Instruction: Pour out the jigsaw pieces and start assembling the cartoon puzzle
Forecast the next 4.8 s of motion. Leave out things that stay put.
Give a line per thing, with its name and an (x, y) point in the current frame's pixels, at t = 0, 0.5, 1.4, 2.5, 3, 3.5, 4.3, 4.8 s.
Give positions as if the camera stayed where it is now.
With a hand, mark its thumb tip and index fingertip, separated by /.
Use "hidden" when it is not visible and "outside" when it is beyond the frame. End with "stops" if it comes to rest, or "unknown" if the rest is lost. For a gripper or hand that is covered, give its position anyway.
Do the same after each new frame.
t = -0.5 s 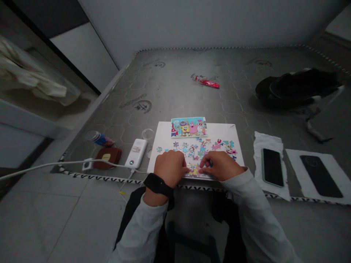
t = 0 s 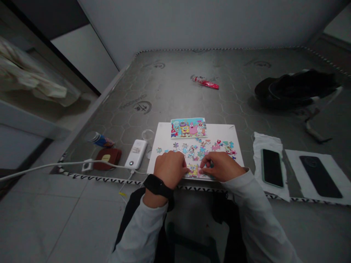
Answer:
right hand: (201, 172)/(202, 169) (208, 172)/(209, 168) (208, 171)/(210, 167) (209, 170)/(210, 166) stops

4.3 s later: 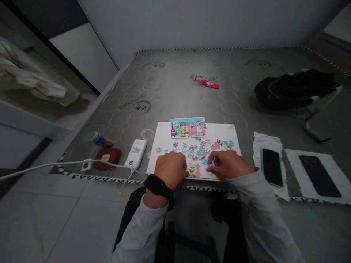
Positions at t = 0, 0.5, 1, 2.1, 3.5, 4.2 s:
left hand: (185, 173)/(184, 171) (185, 173)/(185, 171) (187, 174)/(189, 164) stops
right hand: (209, 169)/(211, 165) (210, 168)/(211, 165) (209, 168)/(211, 164) (202, 176)/(200, 164) stops

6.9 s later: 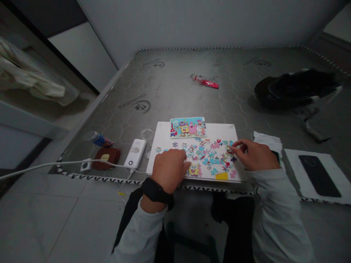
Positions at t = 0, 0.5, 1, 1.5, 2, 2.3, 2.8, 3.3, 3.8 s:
left hand: (188, 163)/(184, 162) (189, 163)/(183, 165) (188, 163)/(183, 165) (176, 150)/(171, 154) (161, 153)/(157, 153) (156, 155)/(153, 155) (159, 152)/(158, 151) stops
right hand: (231, 148)/(234, 149) (229, 148)/(230, 148) (229, 150)/(230, 149) (227, 151)/(228, 150) (227, 150)/(228, 150) (227, 150)/(228, 151) (226, 151)/(226, 151) stops

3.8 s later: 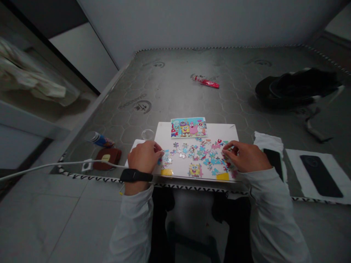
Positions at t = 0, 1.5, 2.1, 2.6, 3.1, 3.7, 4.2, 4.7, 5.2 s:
left hand: (162, 153)/(159, 152) (161, 152)/(161, 150) (174, 153)/(172, 151) (180, 156)/(180, 157) (171, 161)/(170, 158) (172, 161)/(168, 157) (172, 161)/(168, 157) (173, 161)/(169, 156) (174, 162)/(171, 157)
right hand: (225, 151)/(225, 151) (228, 150)/(229, 151) (227, 151)/(227, 151) (212, 158)/(212, 156) (223, 154)/(223, 153) (229, 149)/(230, 149) (237, 148)/(239, 148) (237, 148)/(237, 148) (229, 148)/(228, 147)

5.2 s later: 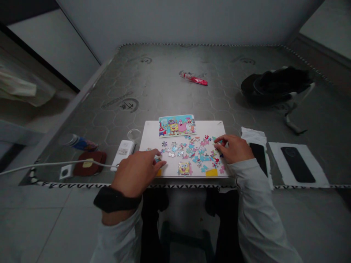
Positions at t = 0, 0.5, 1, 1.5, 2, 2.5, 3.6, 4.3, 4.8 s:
small multicolored jigsaw piece: hidden (214, 145) (211, 146) (188, 155) (184, 157) (183, 159) (184, 157) (187, 166) (183, 169)
left hand: (162, 162)/(159, 157) (163, 162)/(160, 158) (163, 162)/(160, 157) (177, 158)/(174, 157) (181, 161)/(179, 162) (179, 159)/(178, 161) (181, 160)/(179, 162) (182, 162)/(175, 164) (179, 160)/(173, 162)
right hand: (217, 145)/(216, 143) (215, 146)/(216, 144) (212, 148)/(214, 146) (193, 154)/(188, 154) (188, 157)/(185, 152) (186, 160)/(185, 161) (187, 160)/(186, 161) (192, 167)/(192, 171) (189, 167)/(192, 171)

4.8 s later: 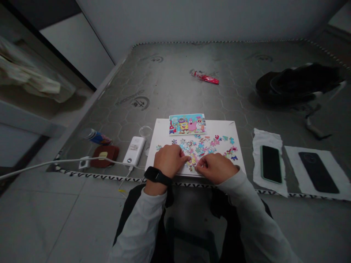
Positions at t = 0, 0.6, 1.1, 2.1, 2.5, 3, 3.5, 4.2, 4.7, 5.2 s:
small multicolored jigsaw piece: (192, 168) (192, 167) (196, 171) (198, 169) (200, 167) (194, 174) (195, 170) (194, 165) (194, 165) (195, 171)
left hand: (189, 158)/(182, 161) (189, 159)/(182, 160) (188, 159)/(181, 160) (188, 159)/(181, 160) (191, 161)/(181, 164) (193, 162)/(184, 161) (191, 160)/(185, 160) (191, 163)/(190, 165) (192, 164)/(188, 167) (194, 161)/(191, 162)
right hand: (198, 166)/(201, 171) (199, 166)/(203, 171) (200, 170)/(202, 173) (204, 169)/(207, 173) (206, 167)/(206, 170) (199, 171)/(201, 175) (199, 168)/(199, 171) (201, 159)/(201, 162) (197, 161)/(199, 165) (197, 167)/(199, 170)

